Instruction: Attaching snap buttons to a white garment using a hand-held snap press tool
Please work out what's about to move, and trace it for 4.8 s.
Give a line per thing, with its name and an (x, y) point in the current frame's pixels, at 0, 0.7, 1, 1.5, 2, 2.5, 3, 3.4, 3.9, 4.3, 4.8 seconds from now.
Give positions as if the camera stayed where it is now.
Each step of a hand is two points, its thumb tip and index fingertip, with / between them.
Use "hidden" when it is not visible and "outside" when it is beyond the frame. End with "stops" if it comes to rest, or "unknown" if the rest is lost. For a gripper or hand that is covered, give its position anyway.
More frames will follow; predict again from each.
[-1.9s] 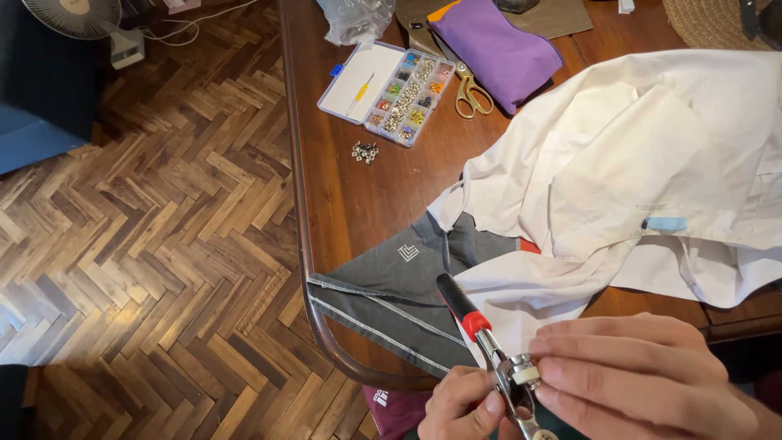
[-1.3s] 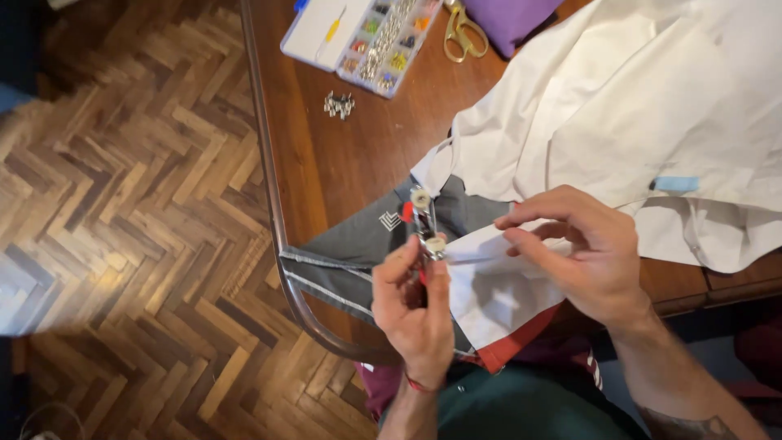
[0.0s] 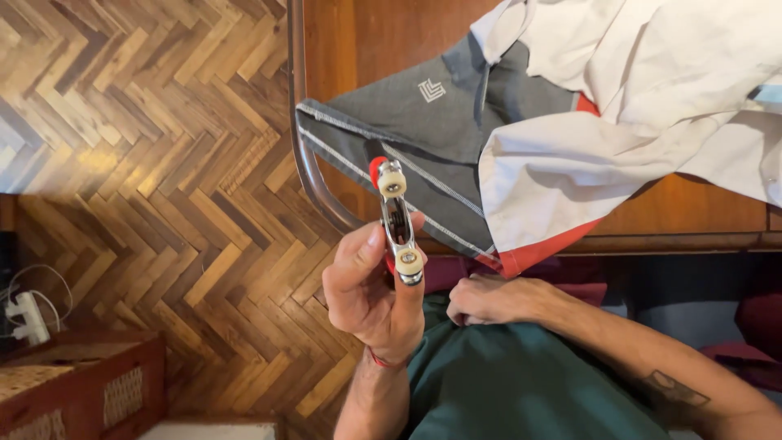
red-handled snap press pliers: (395, 220) (459, 190) (473, 178) (498, 202) (524, 216) (522, 195) (524, 195) (521, 199) (525, 193) (535, 202) (532, 196)
small metal snap piece: hidden (535, 218) (543, 196) (581, 227) (576, 219) hidden hidden hidden (552, 173) (555, 171) (558, 169)
left hand: (410, 259)/(377, 240) (462, 229)/(444, 204) (473, 224)/(458, 196) (495, 244)/(487, 224) (521, 256)/(516, 234) (506, 236)/(512, 220) (513, 236)/(517, 220) (512, 236)/(524, 218) (522, 238)/(512, 213) (527, 239)/(534, 221) (528, 238)/(518, 213)
right hand: (479, 316)/(473, 325) (541, 233)/(536, 210) (545, 213)/(543, 186) (569, 242)/(602, 230) (569, 218)/(609, 225) (563, 193)/(571, 185) (566, 186)/(595, 167) (557, 181)/(567, 150) (554, 187)/(561, 150) (569, 178)/(573, 160) (555, 181)/(556, 151)

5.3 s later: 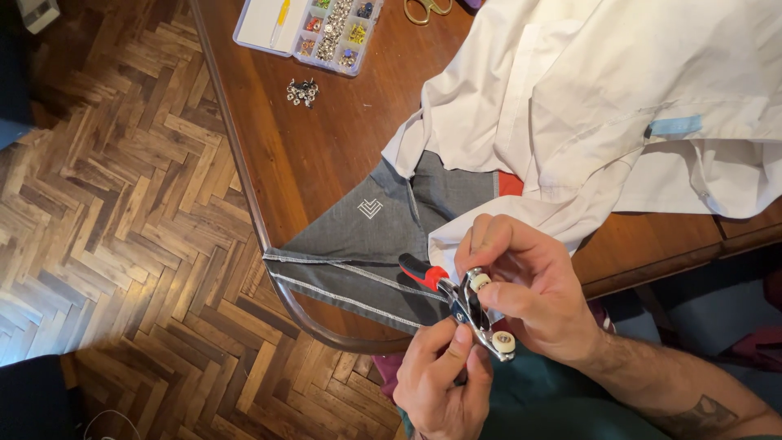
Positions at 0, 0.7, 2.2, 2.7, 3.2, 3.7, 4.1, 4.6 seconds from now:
right hand: (482, 289)/(484, 274) (484, 295)/(490, 281) (489, 291)/(475, 278) (495, 282)/(482, 281) (496, 292)/(484, 273) (486, 300)/(481, 278) (493, 288)/(500, 280) (491, 294)/(495, 280)

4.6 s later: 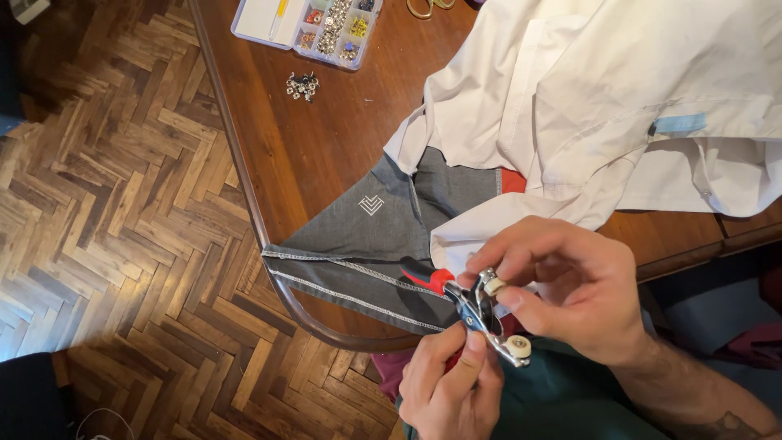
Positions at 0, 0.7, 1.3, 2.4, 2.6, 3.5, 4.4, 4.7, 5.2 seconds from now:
red-handled snap press pliers: (473, 313) (482, 321) (475, 307) (473, 312) (474, 310) (473, 311) (476, 327) (501, 340) (522, 354)
left hand: (485, 342)/(479, 334) (489, 349)/(478, 343) (487, 342)/(474, 328) (485, 351)/(466, 334) (487, 347)/(474, 334) (483, 347)/(466, 328) (483, 370)/(458, 357) (514, 396)/(499, 383) (529, 395)/(514, 388)
right hand: (500, 293)/(505, 279) (500, 298)/(497, 283) (499, 282)/(480, 253) (488, 292)/(478, 258) (493, 277)/(483, 262) (484, 292)/(482, 265) (531, 434)/(485, 262) (516, 425)/(488, 286) (506, 393)/(497, 305)

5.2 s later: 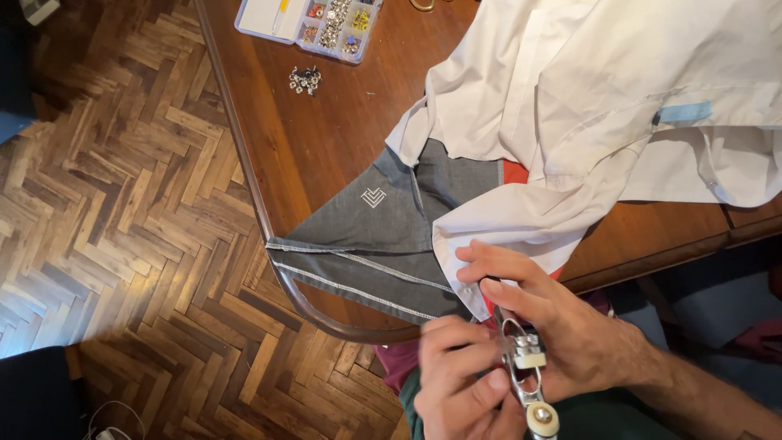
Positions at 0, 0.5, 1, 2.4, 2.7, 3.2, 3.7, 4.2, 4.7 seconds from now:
red-handled snap press pliers: (516, 342) (502, 363) (502, 368) (508, 359) (507, 362) (514, 369) (531, 385) (540, 408) (528, 409)
left hand: (522, 383)/(506, 376) outside/(483, 365) (471, 431)/(481, 372) (486, 419)/(507, 391) (488, 414)/(513, 393) (488, 418)/(515, 410) outside outside outside/(460, 414)
right hand: (501, 383)/(491, 294) (483, 349)/(481, 319) (480, 342)/(479, 333) (489, 338)/(488, 354) (483, 335)/(476, 340) (496, 334)/(492, 343) (506, 335)/(510, 312) (546, 376)/(523, 314) (542, 379)/(509, 312)

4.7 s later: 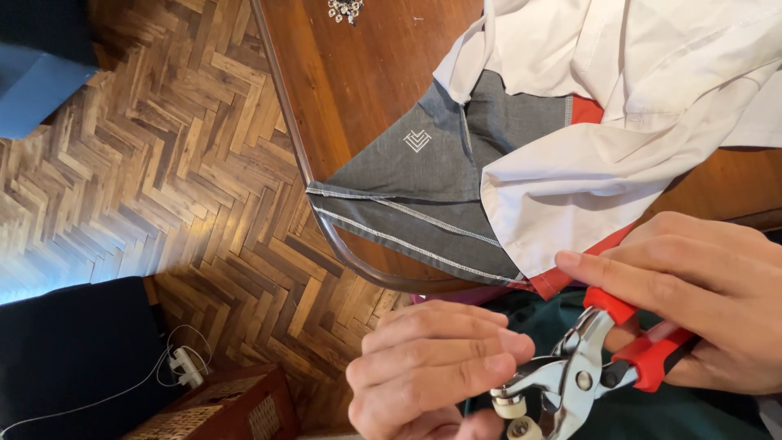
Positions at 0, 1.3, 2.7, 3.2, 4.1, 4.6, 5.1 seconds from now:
red-handled snap press pliers: (586, 364) (603, 381) (606, 358) (627, 314) (629, 316) (657, 314) (667, 307)
left hand: (493, 428)/(507, 362) (519, 417)/(516, 391) (486, 433)/(540, 379) (511, 298)/(635, 307) (574, 375)/(679, 341) (605, 338)/(691, 341) (613, 337)/(686, 348)
right hand: (601, 334)/(569, 259) (594, 331)/(578, 276) (594, 309)/(581, 260) (606, 270)/(581, 251) (605, 280)/(585, 259) (590, 272)/(618, 258) (609, 262)/(630, 249)

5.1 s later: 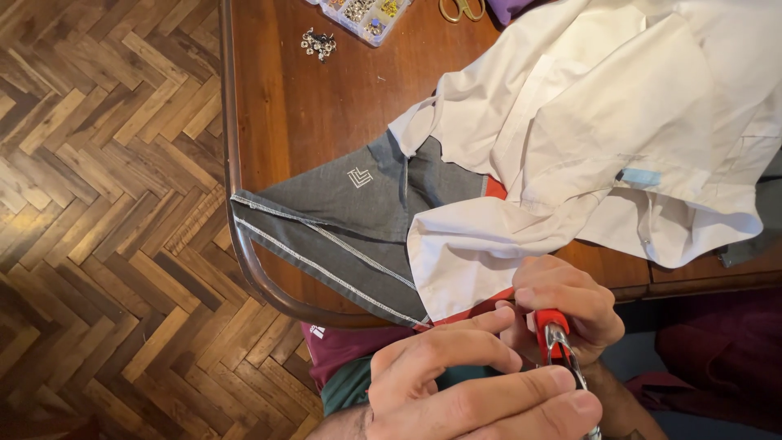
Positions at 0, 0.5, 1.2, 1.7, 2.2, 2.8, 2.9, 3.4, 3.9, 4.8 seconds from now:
red-handled snap press pliers: (557, 345) (558, 347) (628, 365) (672, 375) (611, 366) (593, 367) (589, 365) (579, 372) (580, 375) (611, 406)
white garment with grey and red panels: (562, 144) (562, 144) (562, 144) (562, 144) (563, 174) (600, 182) (605, 182) (620, 179) (610, 170) (613, 172)
left hand: (529, 360)/(579, 368) (534, 365)/(572, 374) (467, 353)/(430, 287) (408, 259)/(392, 239) (418, 265)/(424, 258) (478, 311)/(485, 312) (475, 302)/(490, 295) (502, 294)/(520, 288) (512, 298)/(528, 291) (609, 307)/(628, 318)
right hand: (514, 310)/(528, 302) (507, 303)/(527, 298) (610, 282)/(640, 291) (645, 292)/(666, 299) (605, 294)/(631, 303) (586, 304)/(611, 309) (580, 308)/(609, 314) (572, 323)/(593, 318) (574, 339)/(595, 321) (580, 396)/(606, 360)

